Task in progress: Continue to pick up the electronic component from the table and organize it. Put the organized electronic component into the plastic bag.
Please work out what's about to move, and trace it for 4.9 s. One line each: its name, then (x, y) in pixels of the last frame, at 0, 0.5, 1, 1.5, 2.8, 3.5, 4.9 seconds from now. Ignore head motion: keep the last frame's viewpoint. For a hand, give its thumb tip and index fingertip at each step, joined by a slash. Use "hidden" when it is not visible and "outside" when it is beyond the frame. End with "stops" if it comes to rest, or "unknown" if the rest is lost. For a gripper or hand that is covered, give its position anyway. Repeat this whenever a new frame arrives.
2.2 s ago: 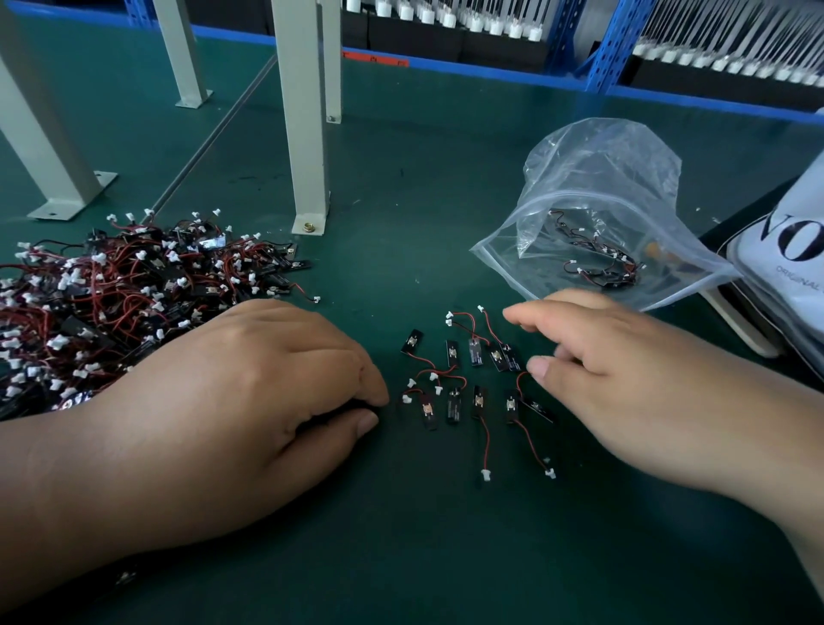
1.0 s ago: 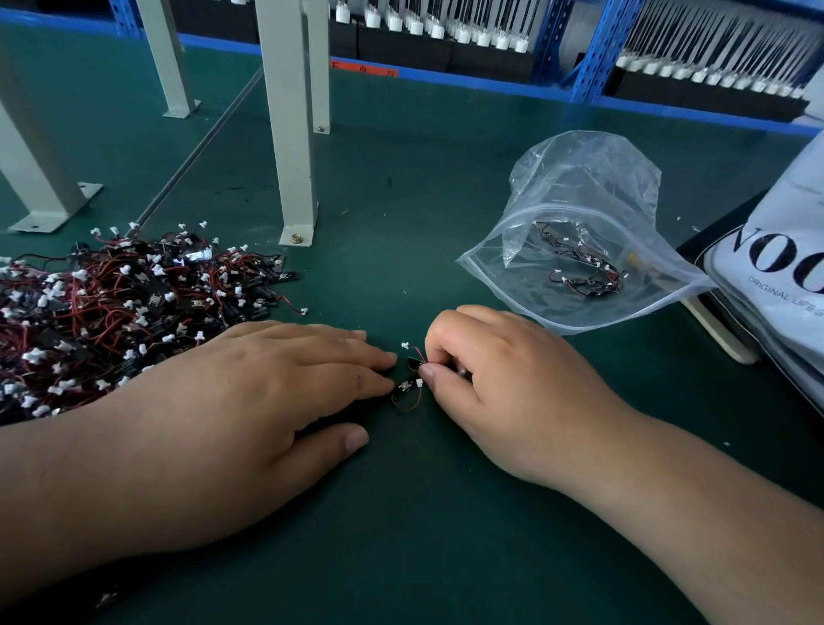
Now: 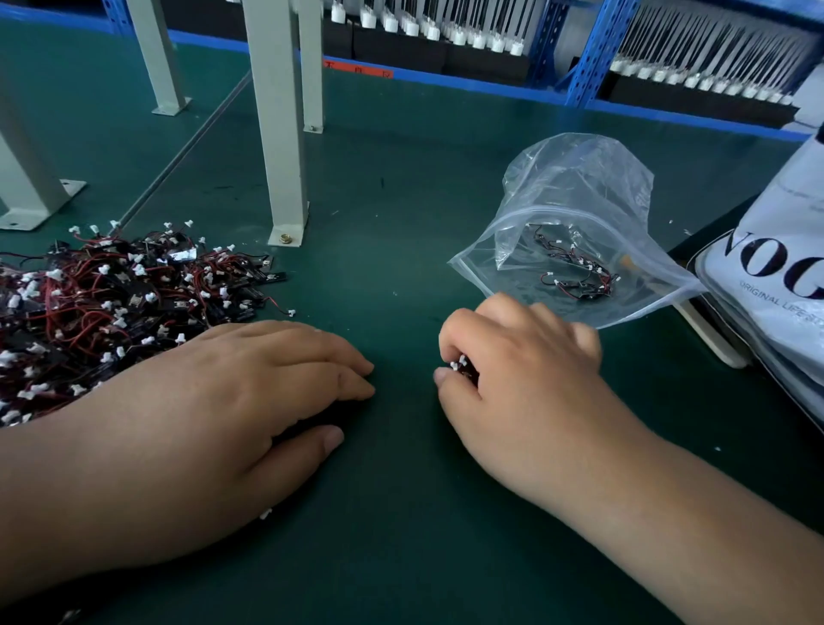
bunch of small wired circuit boards: (463, 367) (473, 354) (475, 351) (480, 366) (557, 291) hidden hidden
clear plastic zip bag: (575, 235) (575, 235) (575, 235) (575, 235) (575, 235) (577, 213) (585, 227)
left hand: (336, 438)/(369, 397) (324, 450)/(351, 407) (324, 450)/(349, 404) (308, 462)/(347, 410) (335, 457)/(360, 420) (348, 440)/(378, 402) (346, 439)/(377, 400)
right hand: (436, 366)/(457, 364) (436, 345)/(474, 360) (452, 343)/(466, 348) (425, 346)/(504, 383) (517, 242)/(577, 294) (527, 223)/(539, 253) (502, 323)/(524, 314)

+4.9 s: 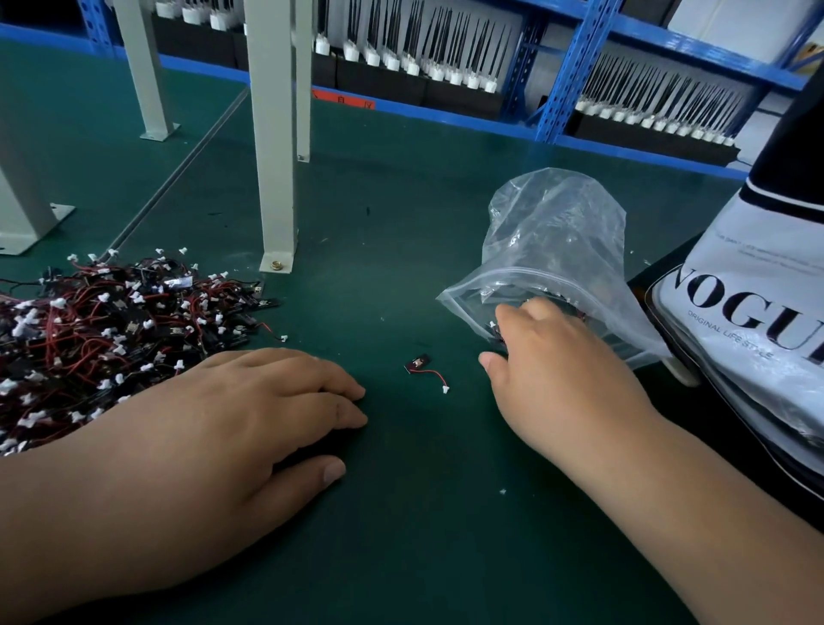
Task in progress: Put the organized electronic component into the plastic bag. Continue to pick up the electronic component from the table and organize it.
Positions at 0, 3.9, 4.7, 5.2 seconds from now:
clear plastic zip bag: (556, 262) (552, 281) stops
small black circuit board with red wire: (420, 365) (382, 426) (385, 385) (385, 385)
right hand: (483, 347)/(503, 339) (378, 434)/(390, 430) (430, 400)/(404, 371) (419, 404)/(371, 375)

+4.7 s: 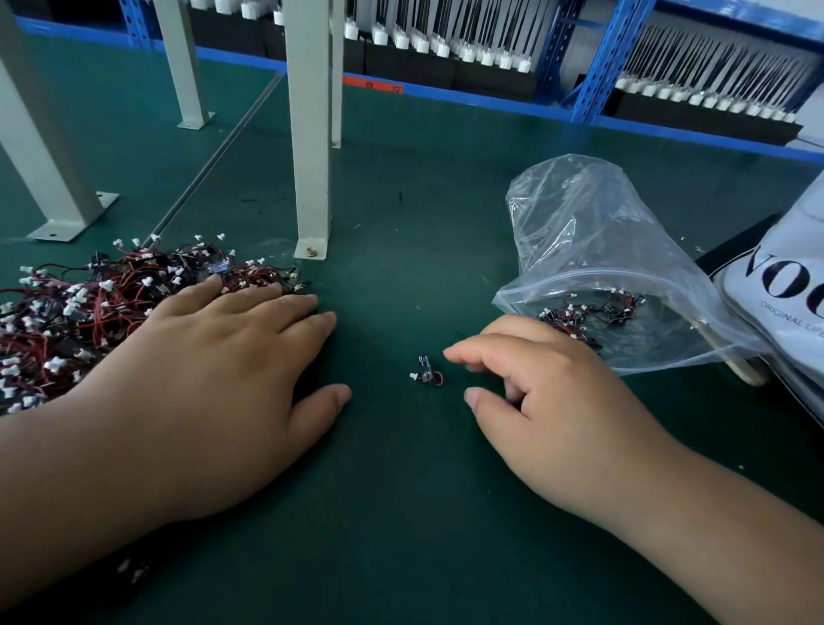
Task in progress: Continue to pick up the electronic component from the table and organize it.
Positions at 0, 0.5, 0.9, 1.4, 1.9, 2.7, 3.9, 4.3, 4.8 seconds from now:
small black circuit board with red wire: (427, 374) (427, 374) (427, 374) (430, 383) (440, 387) (461, 361) (454, 381) stops
left hand: (342, 377)/(317, 336) (337, 391)/(339, 376) (339, 385)/(322, 335) (340, 388)/(330, 329) (342, 404)/(359, 372) (354, 395)/(354, 398) (383, 463)/(373, 461) (379, 402)/(373, 402) (411, 447)/(416, 442)
right hand: (470, 392)/(443, 362) (459, 397)/(408, 365) (476, 363)/(454, 303) (456, 400)/(412, 367) (454, 409)/(423, 375) (473, 375)/(478, 376) (459, 388)/(442, 365) (456, 391)/(434, 336) (419, 429)/(411, 398)

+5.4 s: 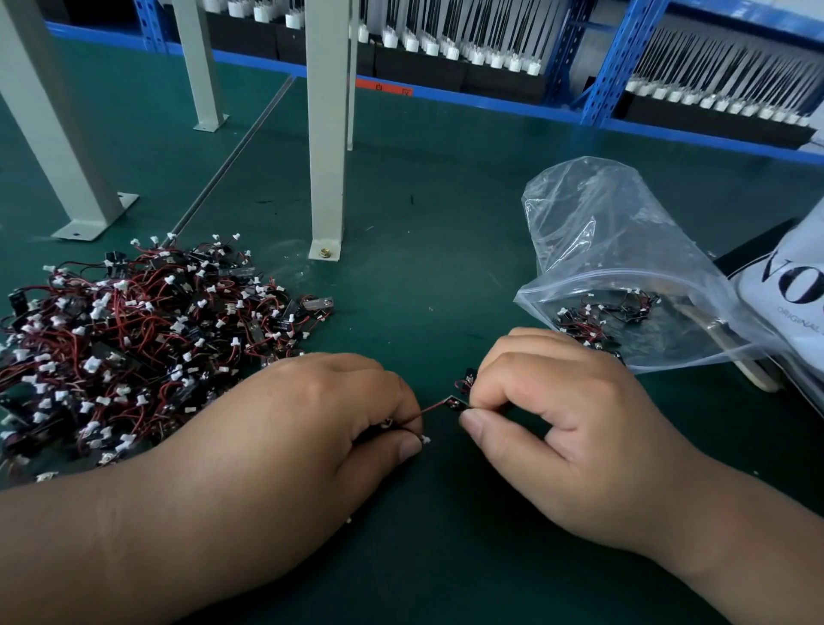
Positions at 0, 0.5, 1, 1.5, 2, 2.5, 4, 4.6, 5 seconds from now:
small black circuit board with red wire: (455, 403) (488, 379) (495, 373) (464, 385) (481, 379) (503, 377) (497, 365) (489, 373) (487, 374)
left hand: (427, 447)/(419, 444) (417, 419)/(444, 398) (397, 397)/(438, 371) (412, 390)/(415, 389) (416, 424)/(413, 425) (411, 433)/(408, 423) (421, 443)/(417, 442) (423, 444)/(423, 439) (379, 438)/(391, 400)
right hand: (469, 406)/(494, 426) (509, 376)/(520, 400) (525, 376)/(511, 387) (476, 396)/(483, 407) (496, 380)/(511, 401) (522, 374)/(540, 396) (496, 390)/(512, 395) (504, 382)/(481, 371) (510, 384)/(491, 382)

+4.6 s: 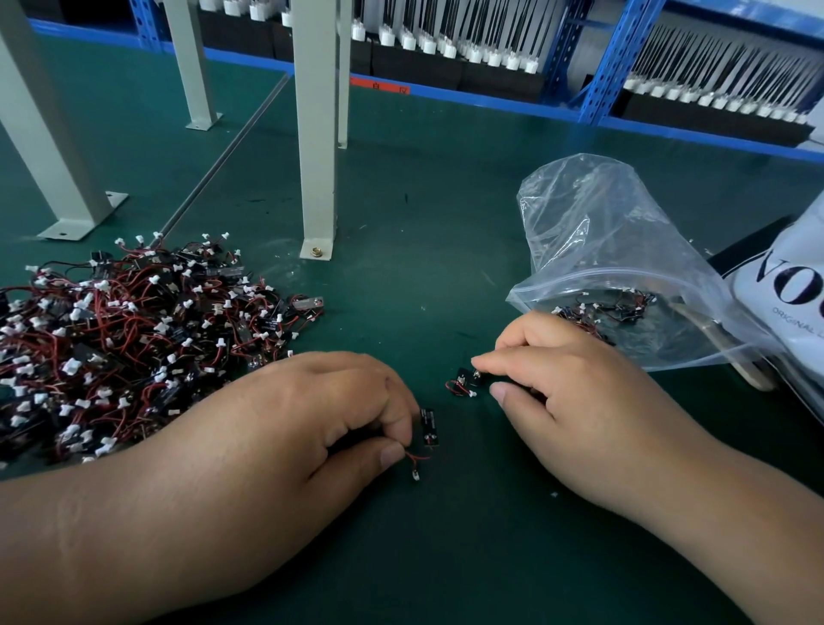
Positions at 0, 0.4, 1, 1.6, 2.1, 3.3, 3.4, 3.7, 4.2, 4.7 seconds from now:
small black circuit board with red wire: (429, 428) (427, 429) (427, 432) (430, 441) (505, 368) (506, 381) (506, 381) hidden hidden hidden
small black circuit board with red wire: hidden hidden hidden hidden (408, 464) (407, 472) (407, 472) (410, 458) (416, 461) (411, 433)
left hand: (409, 450)/(409, 445) (370, 442)/(383, 402) (408, 447)/(415, 440) (419, 445)/(410, 441) (397, 465)/(415, 445) (402, 468)/(414, 448) (402, 468)/(414, 448) (414, 448)/(395, 462) (414, 466)/(404, 470) (421, 470)/(427, 456)
right hand: (495, 385)/(472, 374) (502, 387)/(482, 385) (505, 389)/(463, 373) (440, 421)/(443, 432) (513, 360)/(510, 372) (501, 364)/(516, 370) (507, 356)/(519, 367) (450, 439)/(452, 411) (410, 490)/(426, 459) (476, 408)/(490, 423)

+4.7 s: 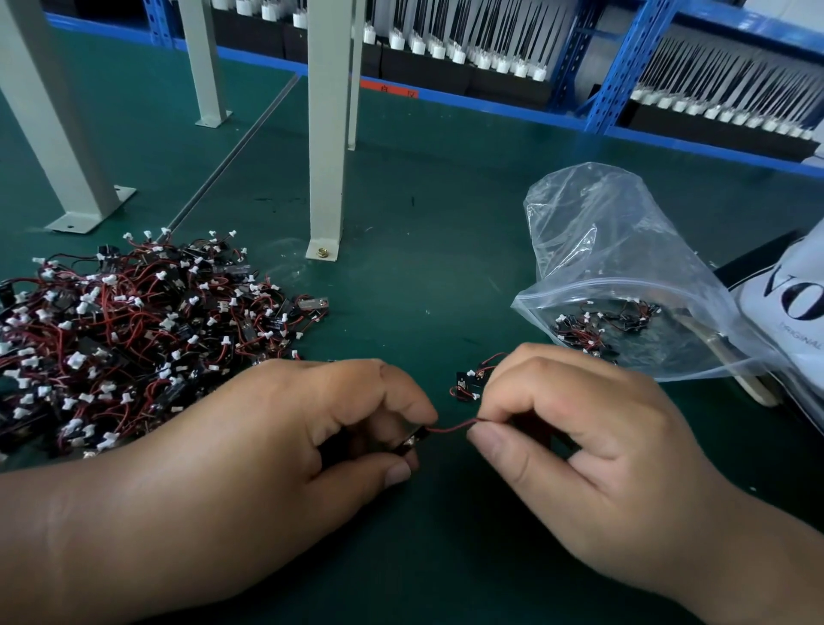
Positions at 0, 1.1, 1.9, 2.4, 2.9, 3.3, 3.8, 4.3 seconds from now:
small black circuit board with red wire: (415, 438) hidden hidden (418, 476) (517, 346) (486, 387) stops
right hand: (481, 414)/(494, 431) (530, 367)/(527, 358) (494, 408)/(474, 405) (437, 472)/(436, 479) (541, 352)/(541, 371) (487, 398)/(504, 411) (536, 385)/(494, 371) (520, 388)/(478, 353)

